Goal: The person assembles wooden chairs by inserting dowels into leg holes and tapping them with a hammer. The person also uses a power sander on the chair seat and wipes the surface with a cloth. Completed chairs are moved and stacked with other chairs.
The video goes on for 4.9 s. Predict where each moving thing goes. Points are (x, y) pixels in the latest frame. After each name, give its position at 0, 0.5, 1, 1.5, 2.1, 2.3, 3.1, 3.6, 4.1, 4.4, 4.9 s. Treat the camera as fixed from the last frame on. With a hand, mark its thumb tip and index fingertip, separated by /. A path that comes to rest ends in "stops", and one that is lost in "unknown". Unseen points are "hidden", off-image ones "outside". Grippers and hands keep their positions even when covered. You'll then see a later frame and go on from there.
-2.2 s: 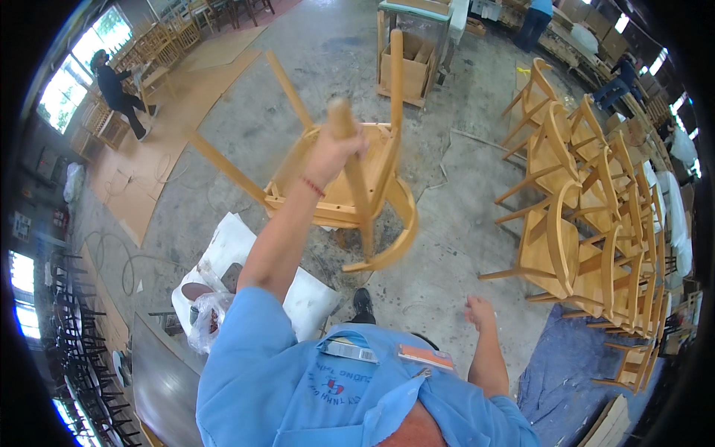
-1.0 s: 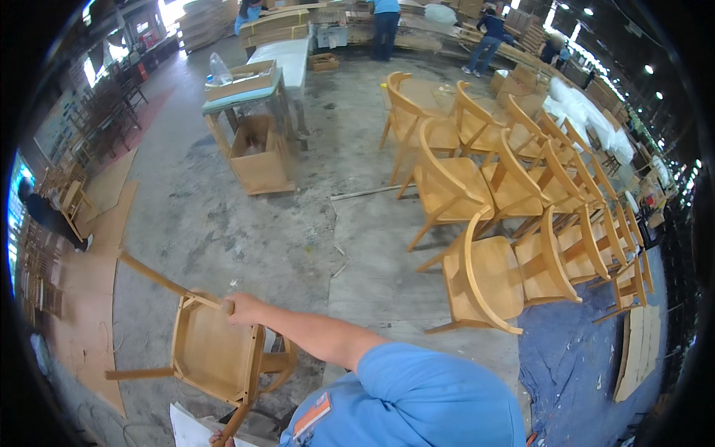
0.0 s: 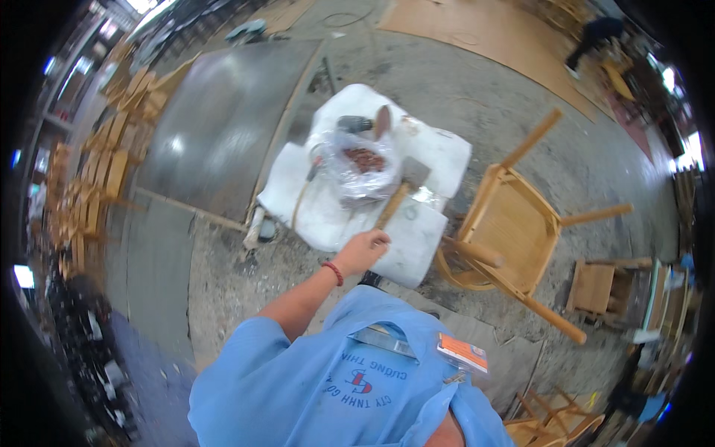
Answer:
small white cloth-wrapped bottle: (254, 229) (257, 214) (386, 198) (534, 344) (523, 382) (531, 373) (557, 315) (517, 279) (542, 271) (527, 270) (558, 296)
left hand: (385, 247)/(387, 240) (259, 226)/(248, 220) (349, 209)/(341, 194) (499, 257)/(496, 235) (493, 231)/(492, 235) (483, 237)/(490, 238) (483, 250)/(484, 246) (487, 270)/(489, 259) (487, 275)/(496, 262) (485, 275)/(497, 264) (478, 253)/(480, 247)
right hand: (460, 353)/(456, 354) (472, 303)/(472, 298) (443, 302)/(454, 275) (504, 323)/(520, 316) (502, 349)/(510, 346) (508, 336)/(515, 334) (521, 288)/(538, 283) (493, 270)/(509, 267) (511, 267)/(524, 263) (497, 263)/(511, 258) (528, 271)/(539, 272)

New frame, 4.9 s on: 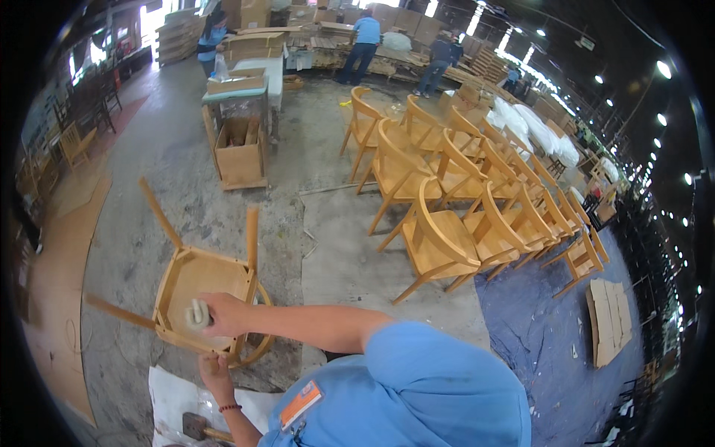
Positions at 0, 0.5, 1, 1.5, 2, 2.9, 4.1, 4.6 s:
small white cloth-wrapped bottle: (198, 314) (318, 188) (276, 166) (262, 172) (132, 162) (102, 205) (110, 372) outside
left hand: (223, 357)/(217, 356) (222, 357)/(217, 362) (224, 353)/(220, 359) (231, 358)/(225, 363) (236, 371)/(230, 377) (234, 364)/(229, 368) (214, 399)/(216, 399) outside
right hand: (204, 329)/(200, 314) (293, 203)/(298, 202) (260, 185)/(268, 179) (254, 187)/(260, 178) (131, 178)/(135, 172) (105, 218)/(105, 213) (101, 359)/(94, 369) outside

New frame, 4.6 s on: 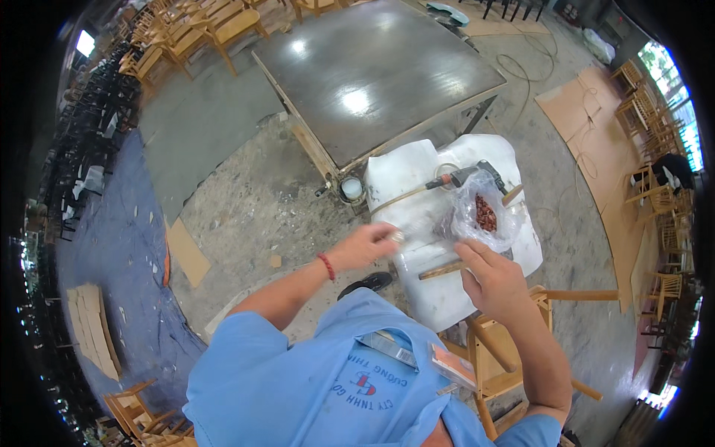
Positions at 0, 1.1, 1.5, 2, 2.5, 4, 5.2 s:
mallet with wooden handle: (449, 267) (477, 267) (439, 321) (407, 363) (403, 371) outside outside
left hand: (398, 247)/(398, 236) (475, 206)/(478, 202) (490, 207)/(493, 205) (488, 196)/(482, 196) (487, 213)/(490, 207) outside outside
right hand: (470, 276)/(462, 252) (447, 278)/(443, 282) (401, 344)/(408, 341) (371, 368)/(375, 365) (367, 378)/(367, 376) outside outside

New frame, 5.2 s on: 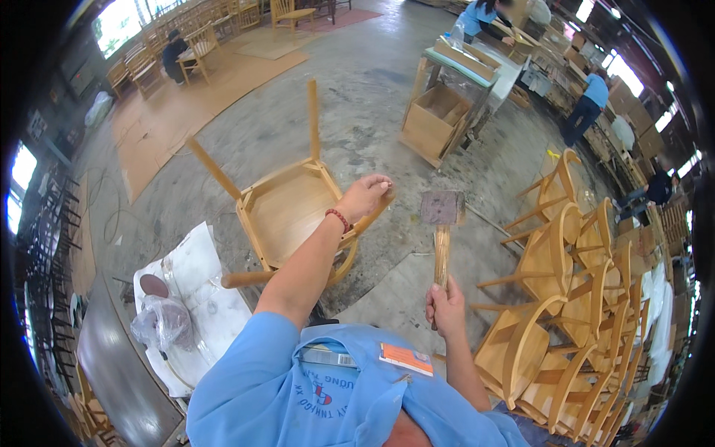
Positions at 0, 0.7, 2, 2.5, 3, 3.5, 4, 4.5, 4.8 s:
mallet with wooden handle: (442, 238) (429, 225) (451, 195) (555, 150) (460, 190) (436, 203) (421, 206) (425, 204) (428, 200)
left hand: (386, 184)/(392, 185) (390, 187)/(397, 188) (398, 209)/(388, 197) (393, 204)/(382, 191) (398, 204)/(395, 200) (392, 200)/(388, 197) (393, 201)/(390, 196) (397, 204)/(388, 200) (398, 205)/(390, 198)
right hand: (434, 284)/(432, 277) (428, 273)/(429, 259) (471, 248)/(481, 228) (541, 217)/(536, 192) (459, 230)/(461, 215) (442, 241)/(442, 228) (431, 241)/(429, 230) (435, 239)/(433, 227) (440, 239)/(436, 228)

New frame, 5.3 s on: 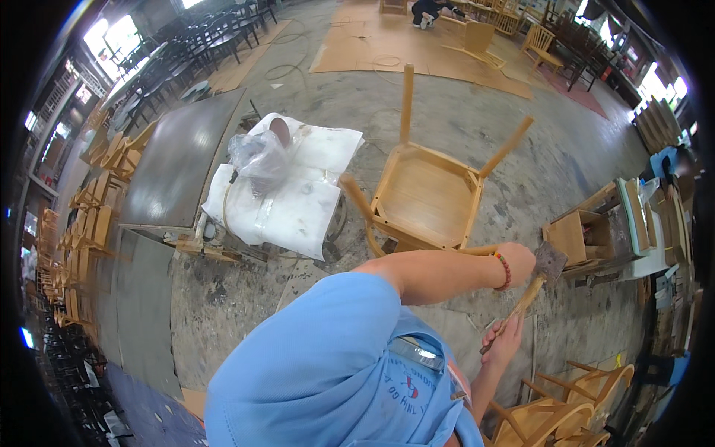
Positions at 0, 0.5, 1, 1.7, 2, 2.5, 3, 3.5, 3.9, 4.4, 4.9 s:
mallet with wooden handle: (535, 285) (529, 297) (526, 262) (542, 282) (504, 263) (543, 288) (545, 279) (534, 312) (526, 293) (646, 393) (555, 317)
small brown leg glide: hidden hidden hidden hidden hidden (507, 298) (518, 273) (526, 250) (521, 250) stops
left hand: (521, 272)/(517, 268) (355, 243)/(348, 254) (282, 187)/(282, 198) (402, 257)/(406, 263) (474, 295)/(480, 303) (492, 297)/(494, 302) (504, 261)/(508, 262) (509, 251)/(512, 257) (509, 254)/(512, 258) (500, 263)/(509, 254) (460, 225)/(459, 233)
right hand: (516, 318)/(517, 308) (513, 324)/(513, 318) (517, 290)/(515, 287) (501, 309)/(504, 314) (471, 307)/(482, 304) (498, 305)/(503, 310) (509, 292)/(509, 295) (494, 338)/(494, 338) (500, 338)/(517, 329) (564, 369)/(582, 350) (535, 352)/(536, 343)

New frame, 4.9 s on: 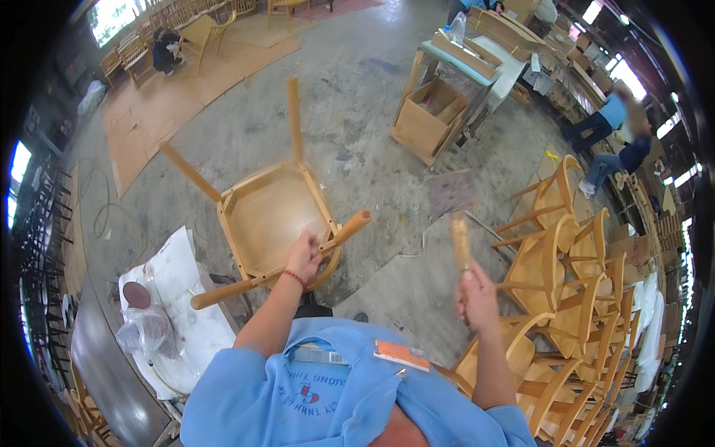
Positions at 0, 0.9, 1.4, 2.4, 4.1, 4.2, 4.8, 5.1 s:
mallet with wooden handle: (458, 226) (346, 94) (341, 84) (319, 69) (374, 92) (372, 91) (320, 57) (260, 59)
small brown leg glide: hidden (326, 126) (283, 73) (293, 73) (296, 78) (296, 78) (296, 78) hidden
left hand: (312, 229)/(318, 236) (332, 149)/(338, 142) (291, 84)/(295, 85) (300, 81)/(309, 84) (291, 155)/(291, 158) (293, 154)/(294, 156) (311, 120)/(322, 110) (257, 115)/(261, 112)
right hand: (467, 271)/(463, 258) (337, 137)/(346, 137) (339, 106)/(341, 115) (332, 94)/(334, 92) (386, 117)/(390, 115) (385, 120)/(388, 117) (318, 107)/(323, 101) (262, 103)/(271, 97)

